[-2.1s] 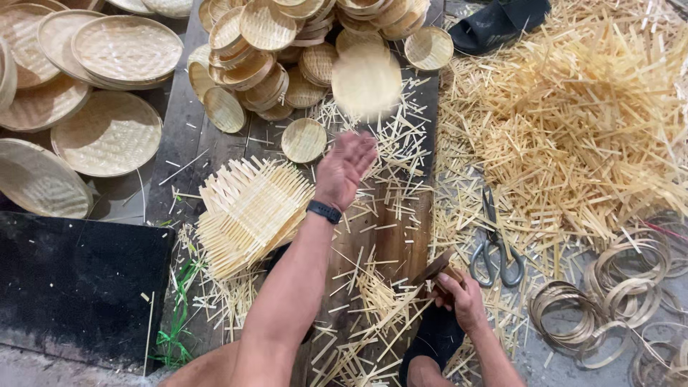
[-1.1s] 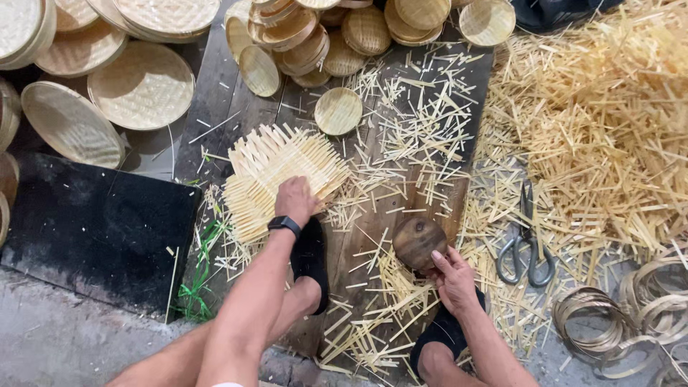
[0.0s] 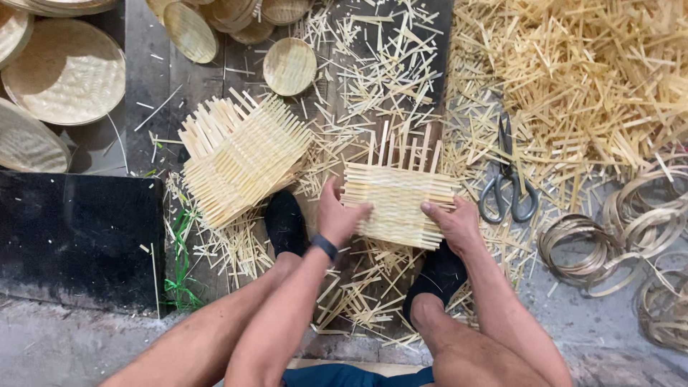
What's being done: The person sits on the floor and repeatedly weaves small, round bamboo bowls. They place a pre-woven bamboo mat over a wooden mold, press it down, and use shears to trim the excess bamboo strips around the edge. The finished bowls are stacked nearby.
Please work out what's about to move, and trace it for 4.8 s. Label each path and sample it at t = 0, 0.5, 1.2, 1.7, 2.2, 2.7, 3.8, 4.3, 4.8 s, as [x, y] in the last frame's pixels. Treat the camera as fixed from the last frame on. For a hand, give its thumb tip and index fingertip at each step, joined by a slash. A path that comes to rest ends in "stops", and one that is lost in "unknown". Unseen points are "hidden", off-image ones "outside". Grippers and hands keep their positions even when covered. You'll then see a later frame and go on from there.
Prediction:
woven bamboo mat: [397, 201] [397, 192] [406, 192] [432, 191] stops
thin bamboo ring: hidden hidden [671, 264] [524, 235] [474, 309] [438, 161] [431, 168] [418, 175] [424, 173]
left hand: [364, 206]/[333, 178] [370, 198]/[362, 183] [365, 174]/[340, 152] [491, 203]/[518, 206] [463, 156]/[458, 230] [394, 119]/[416, 144] [400, 153]/[398, 151] [390, 166]/[387, 162] [400, 159]/[396, 155]
right hand: [423, 208]/[432, 198] [434, 197]/[446, 188] [628, 262]/[634, 266] [540, 280]/[575, 248] [447, 246]/[469, 230] [537, 158]/[505, 158] [466, 164]/[471, 161] [446, 166]/[453, 161] [459, 169]/[460, 167]

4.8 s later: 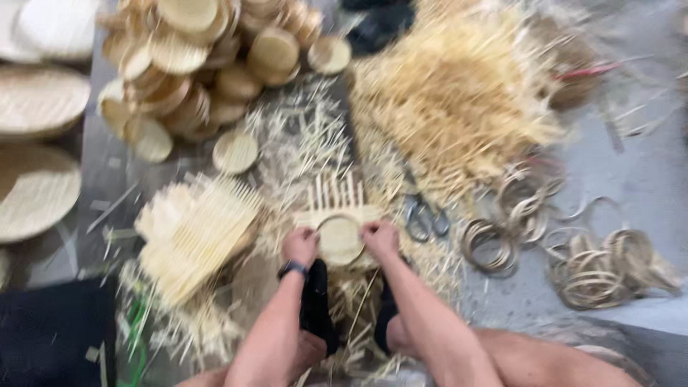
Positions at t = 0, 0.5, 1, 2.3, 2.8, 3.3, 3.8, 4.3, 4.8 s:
round dark wooden mold: hidden hidden hidden hidden hidden hidden [342, 254] [322, 219] [337, 223]
woven bamboo mat: [340, 234] [340, 234] [350, 235] [360, 226] [359, 232] [371, 218] [367, 228] [338, 188] [342, 184]
thin bamboo ring: [340, 240] [342, 237] [341, 239] [351, 237] [349, 241] [345, 247] [341, 254] [322, 220] [337, 222]
large metal shears: [421, 209] [421, 209] [421, 209] [421, 209] [421, 209] [421, 209] [403, 208] [410, 232] [382, 238]
left hand: [317, 233]/[314, 231] [321, 232]/[316, 230] [320, 234]/[317, 232] [349, 207]/[345, 214] [344, 210]/[339, 217] [351, 230]/[348, 223] [335, 276]/[339, 249] [328, 232]/[320, 210] [348, 228]/[330, 217]
right hand: [364, 229]/[365, 228] [363, 228]/[370, 226] [362, 228]/[369, 228] [361, 215]/[369, 226] [360, 219]/[368, 232] [440, 177]/[446, 177] [404, 231]/[414, 218] [412, 248]/[417, 238] [385, 248]/[399, 237]

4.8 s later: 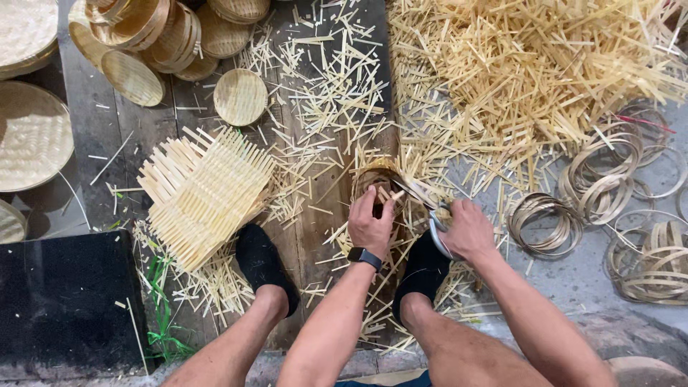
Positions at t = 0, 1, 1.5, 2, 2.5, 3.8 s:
large metal shears: [433, 213] [451, 209] [435, 202] [441, 199] [432, 201] [425, 203]
left hand: [392, 200]/[371, 185] [391, 205]/[367, 188] [388, 209]/[377, 185] [377, 214]/[385, 189] [385, 213]/[381, 189] [376, 213]/[372, 194]
right hand: [435, 224]/[455, 211] [452, 221]/[472, 199] [437, 210]/[456, 192] [442, 211]/[466, 192] [438, 206]/[455, 196] [439, 209]/[449, 200]

